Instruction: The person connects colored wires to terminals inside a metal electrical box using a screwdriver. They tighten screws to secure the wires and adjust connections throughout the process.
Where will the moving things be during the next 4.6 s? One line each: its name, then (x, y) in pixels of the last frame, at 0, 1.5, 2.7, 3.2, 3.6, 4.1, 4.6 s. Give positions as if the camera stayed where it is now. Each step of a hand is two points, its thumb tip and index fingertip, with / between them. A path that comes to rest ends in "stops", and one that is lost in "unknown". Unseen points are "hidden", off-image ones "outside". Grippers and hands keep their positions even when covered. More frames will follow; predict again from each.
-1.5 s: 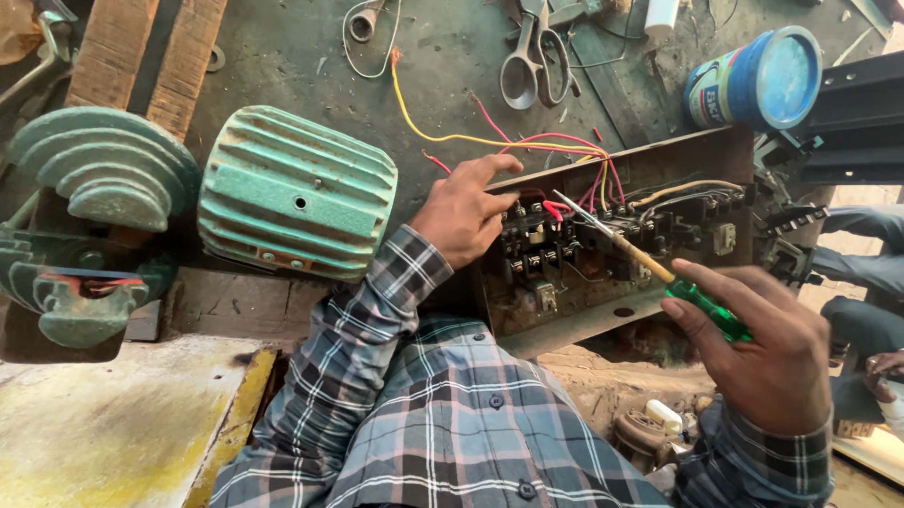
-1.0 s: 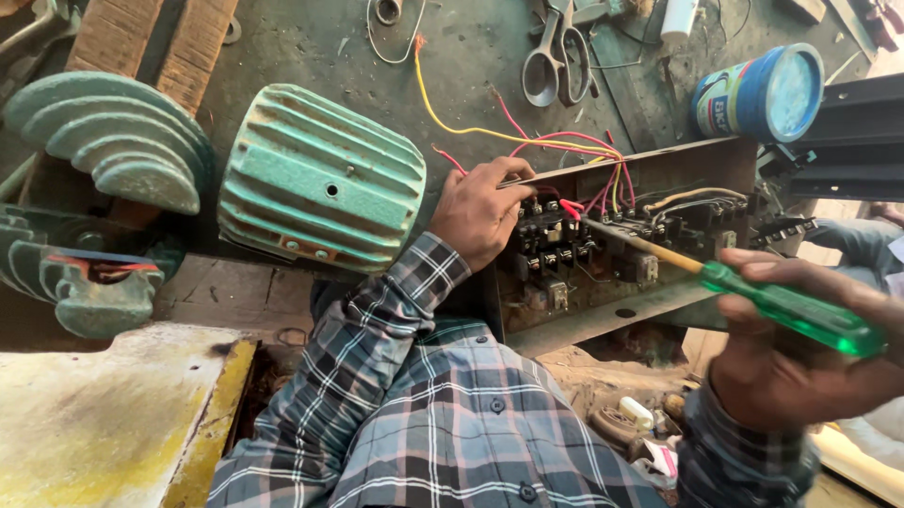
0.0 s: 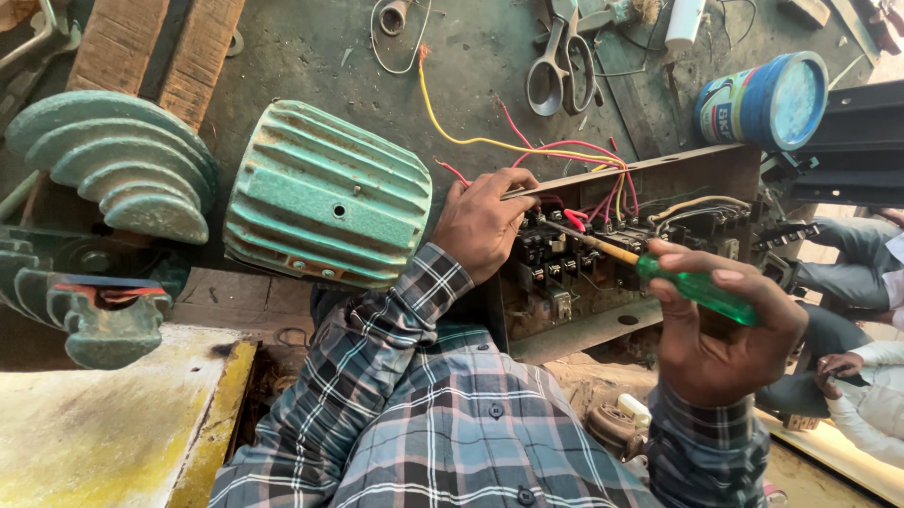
left hand: (524, 218)/(536, 207) (497, 225)/(535, 219) (504, 233)/(538, 226) (505, 232)/(537, 226) (512, 230)/(537, 220) stops
right hand: (657, 276)/(729, 269) (696, 300)/(748, 280) (617, 288)/(706, 291) (638, 280)/(715, 278) (644, 268)/(716, 258) (674, 314)/(655, 281) (650, 296)/(695, 311)

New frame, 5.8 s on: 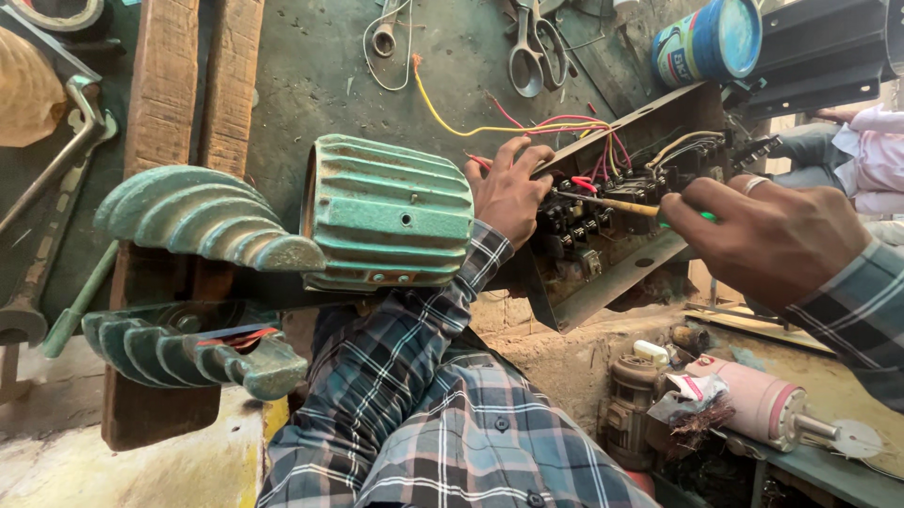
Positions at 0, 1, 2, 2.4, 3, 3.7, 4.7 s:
green-handled screwdriver: (648, 210) (631, 214) (637, 200) (642, 201) (638, 201) (635, 203) (625, 205)
right hand: (697, 228)/(673, 196) (678, 238)/(646, 206) (651, 214)/(694, 222) (656, 212)/(692, 209) (654, 215)/(686, 206) (656, 214)/(688, 212) (652, 220)/(681, 211)

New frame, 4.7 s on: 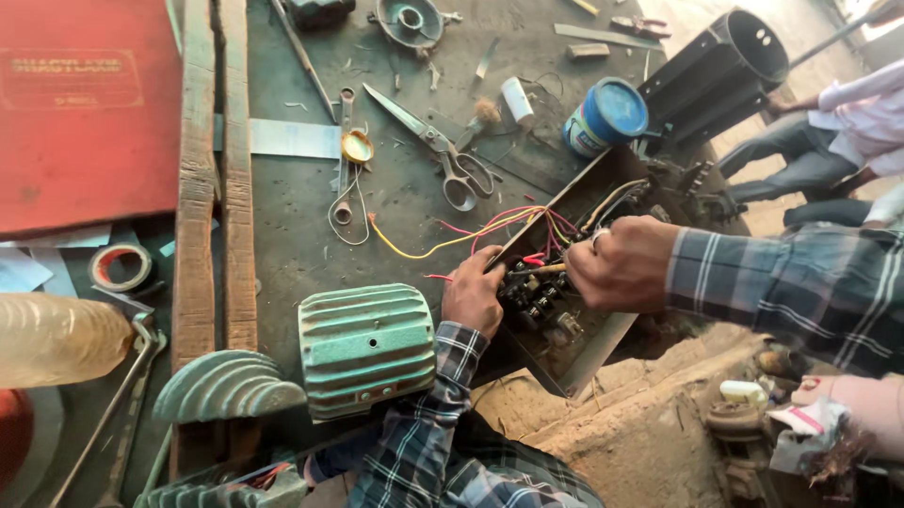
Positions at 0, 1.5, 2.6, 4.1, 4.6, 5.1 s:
green-handled screwdriver: (564, 267) (561, 262) (565, 263) (665, 301) (673, 282) (662, 274)
left hand: (495, 284)/(506, 268) (493, 281)/(505, 265) (493, 286)/(507, 266) (489, 288)/(496, 268) (521, 281)/(529, 268) (513, 265)/(513, 254)
right hand: (590, 271)/(610, 256) (587, 266)/(611, 248) (588, 260)/(601, 244) (681, 326)/(691, 306) (683, 299)/(689, 291) (676, 293)/(680, 284)

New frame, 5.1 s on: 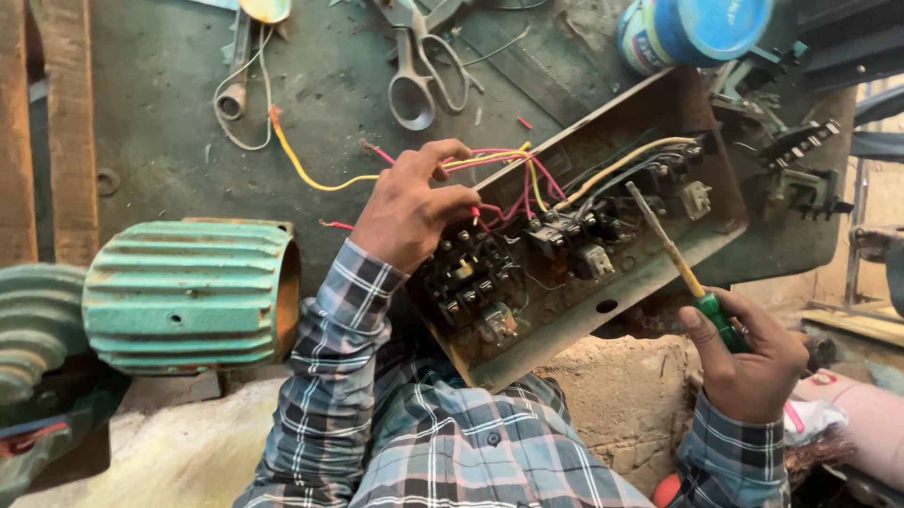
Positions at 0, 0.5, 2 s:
left hand: (469, 216)/(473, 201) (471, 250)/(489, 232) (467, 233)/(468, 220)

